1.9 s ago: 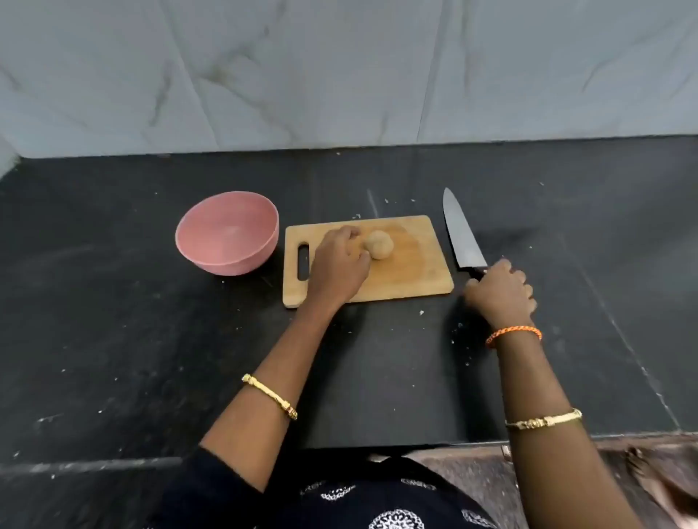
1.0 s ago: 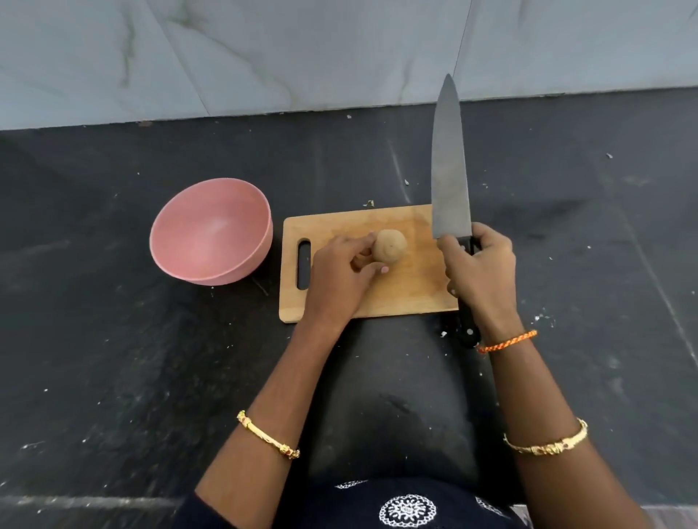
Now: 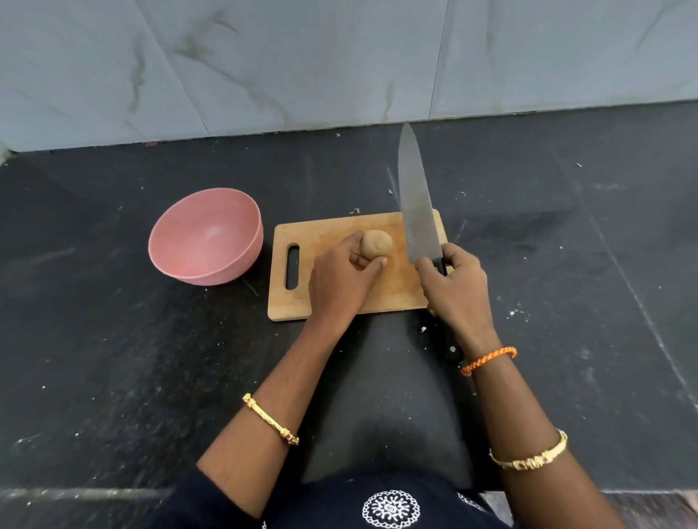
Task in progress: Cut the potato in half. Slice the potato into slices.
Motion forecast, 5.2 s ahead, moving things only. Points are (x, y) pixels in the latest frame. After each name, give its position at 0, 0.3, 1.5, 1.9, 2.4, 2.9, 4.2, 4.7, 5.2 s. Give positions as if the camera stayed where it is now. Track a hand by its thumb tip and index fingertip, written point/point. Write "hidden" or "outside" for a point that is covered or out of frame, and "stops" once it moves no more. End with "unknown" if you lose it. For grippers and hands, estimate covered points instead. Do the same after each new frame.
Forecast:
large chef's knife with black handle: (424, 235) (401, 194) (408, 218) (391, 259) (387, 255) (385, 247) (370, 243) (383, 280) (409, 225)
small brown potato: (376, 244) (375, 241) (373, 248) (363, 249) (362, 246) (365, 246) (362, 247) (353, 245) (337, 259)
left hand: (388, 254)/(361, 221) (379, 250)/(359, 219) (383, 266)/(363, 231) (375, 265)/(352, 229) (373, 264)/(350, 230) (376, 261)/(354, 226) (367, 264)/(353, 227) (353, 263)/(348, 233) (353, 274)/(342, 241)
right hand: (421, 258)/(422, 269) (376, 210)/(395, 213) (419, 224)/(417, 244) (406, 275)/(409, 290) (399, 275)/(401, 291) (396, 272)/(402, 286) (388, 275)/(382, 269) (406, 318)/(402, 317) (408, 253)/(422, 272)

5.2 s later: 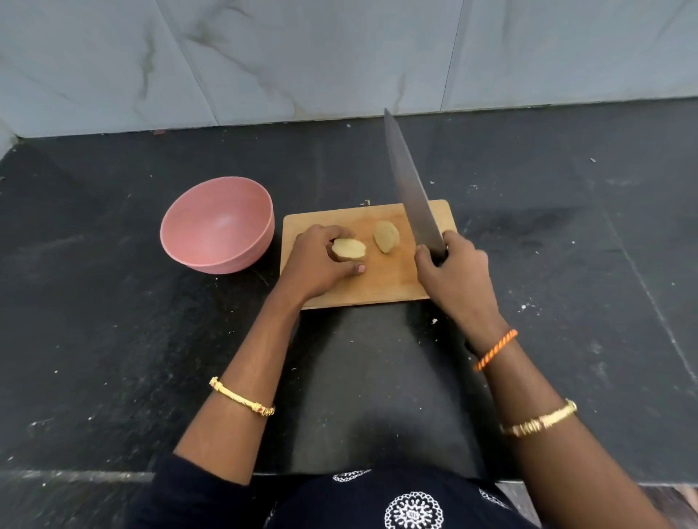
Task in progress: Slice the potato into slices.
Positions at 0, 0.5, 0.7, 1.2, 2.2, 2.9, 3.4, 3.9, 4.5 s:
large chef's knife with black handle: (423, 216) (420, 204) (427, 201) (422, 208) (439, 243) (420, 240) (421, 266) (418, 237) (416, 234)
small brown potato: (348, 250) (343, 254) (341, 256) (341, 256) (395, 248) stops
potato half with pale cut face: (386, 236) (403, 221) (376, 201) (327, 215) (320, 221) stops
left hand: (364, 266)/(353, 232) (417, 238)/(406, 212) (387, 222)/(379, 194) (320, 219)/(334, 187) (406, 262)/(394, 229) (407, 258)/(391, 222) stops
right hand: (421, 244)/(435, 264) (417, 223)/(415, 232) (424, 220)/(428, 235) (419, 219)/(418, 232) (447, 253)/(437, 273) (426, 240)/(422, 263) (428, 289)/(432, 303) (426, 238)/(419, 260) (423, 235)/(418, 251)

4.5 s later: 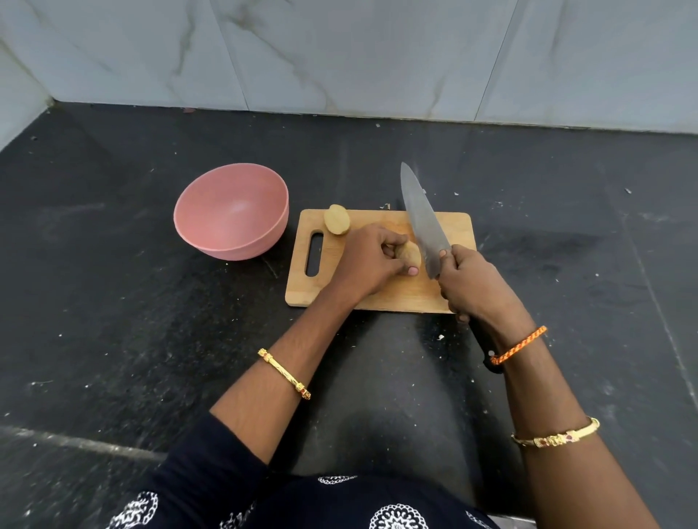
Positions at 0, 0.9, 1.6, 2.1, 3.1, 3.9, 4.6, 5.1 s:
large chef's knife with black handle: (434, 245) (447, 262) (428, 252) (424, 283) (426, 259) (434, 266) (418, 252) (428, 287)
left hand: (419, 268)/(404, 232) (415, 274)/(402, 236) (413, 276)/(400, 238) (412, 273)/(400, 237) (410, 275)/(396, 241) stops
right hand: (441, 248)/(433, 263) (455, 272)/(450, 298) (435, 259)/(430, 276) (430, 306)/(432, 325) (430, 268)/(426, 284) (441, 285)/(440, 310) (424, 276)/(426, 284) (439, 303)/(440, 324)

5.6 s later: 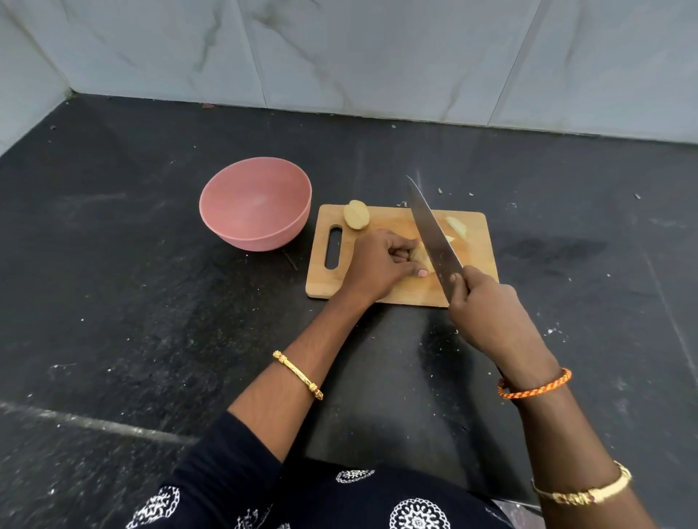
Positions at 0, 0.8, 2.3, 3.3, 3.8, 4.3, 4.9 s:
large chef's knife with black handle: (443, 257) (440, 288) (444, 300) (430, 279) (439, 275) (434, 269) (435, 300)
left hand: (427, 270)/(412, 240) (425, 270)/(412, 234) (415, 272)/(403, 236) (415, 273)/(402, 238) (416, 273)/(402, 241) (413, 273)/(402, 241) (410, 273)/(399, 242)
right hand: (451, 274)/(450, 292) (448, 312)/(451, 331) (453, 320)/(450, 341) (434, 297)/(435, 313) (450, 296)/(447, 321) (438, 285)/(434, 301) (445, 325)/(447, 347)

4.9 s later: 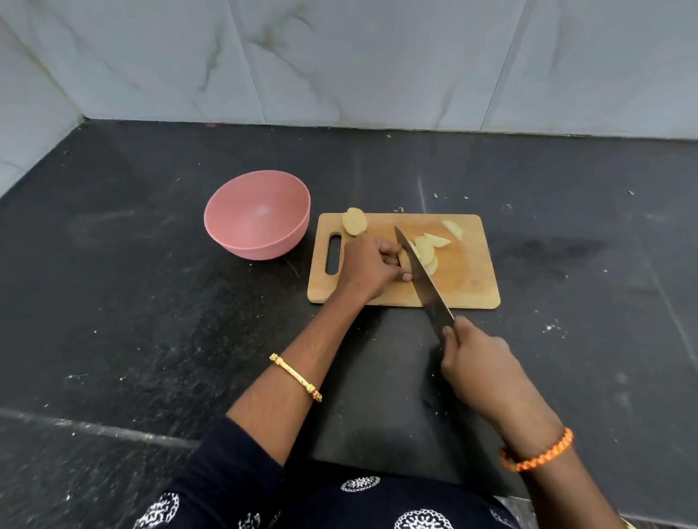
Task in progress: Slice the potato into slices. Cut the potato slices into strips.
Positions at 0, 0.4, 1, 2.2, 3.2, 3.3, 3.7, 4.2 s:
large chef's knife with black handle: (432, 300) (440, 284) (432, 277) (427, 297) (452, 261) (459, 254) (465, 251) (461, 247)
left hand: (408, 275)/(396, 247) (413, 278)/(398, 249) (413, 272)/(397, 248) (403, 270)/(394, 247) (396, 264)/(412, 243) (396, 261)/(415, 245) (403, 262)/(424, 247) (416, 242)/(423, 231)
right hand: (443, 324)/(446, 346) (451, 304)/(448, 325) (441, 295)/(439, 315) (434, 320)/(437, 339) (465, 299)/(471, 284) (467, 283)/(471, 272) (468, 274)/(471, 268) (462, 271)/(466, 268)

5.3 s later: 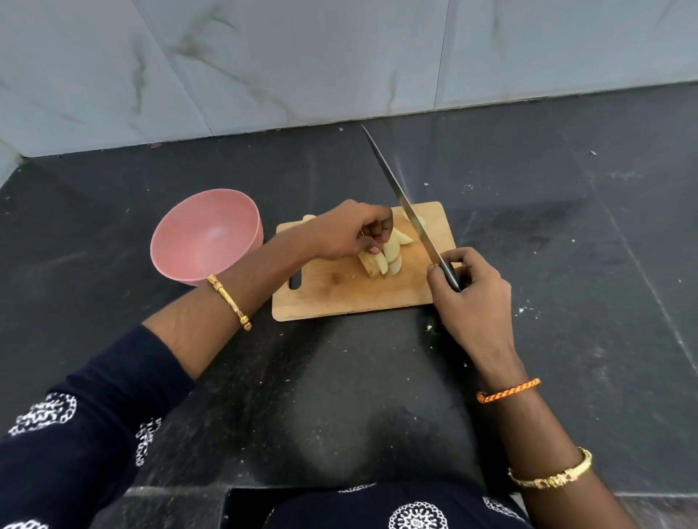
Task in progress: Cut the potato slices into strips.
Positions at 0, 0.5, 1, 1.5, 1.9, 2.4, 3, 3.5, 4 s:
large chef's knife with black handle: (426, 240) (421, 244) (420, 250) (429, 259) (420, 260) (411, 262) (397, 279) (391, 284) (383, 275)
small brown potato: (369, 263) (369, 262) (373, 266) (379, 280) (376, 276) (364, 261) (361, 261) (367, 259) (366, 258)
left hand: (372, 246)/(383, 241) (354, 250)/(377, 251) (368, 264)/(380, 252) (381, 283)/(388, 263) (370, 274)/(375, 261) (362, 258)/(362, 241) stops
right hand: (433, 265)/(433, 264) (426, 266)/(427, 265) (429, 268)/(426, 273) (442, 277)/(436, 285) (433, 280)/(425, 288) (426, 282)/(420, 290) (409, 300)/(410, 315) (401, 312)/(403, 326) (388, 296)/(393, 306)

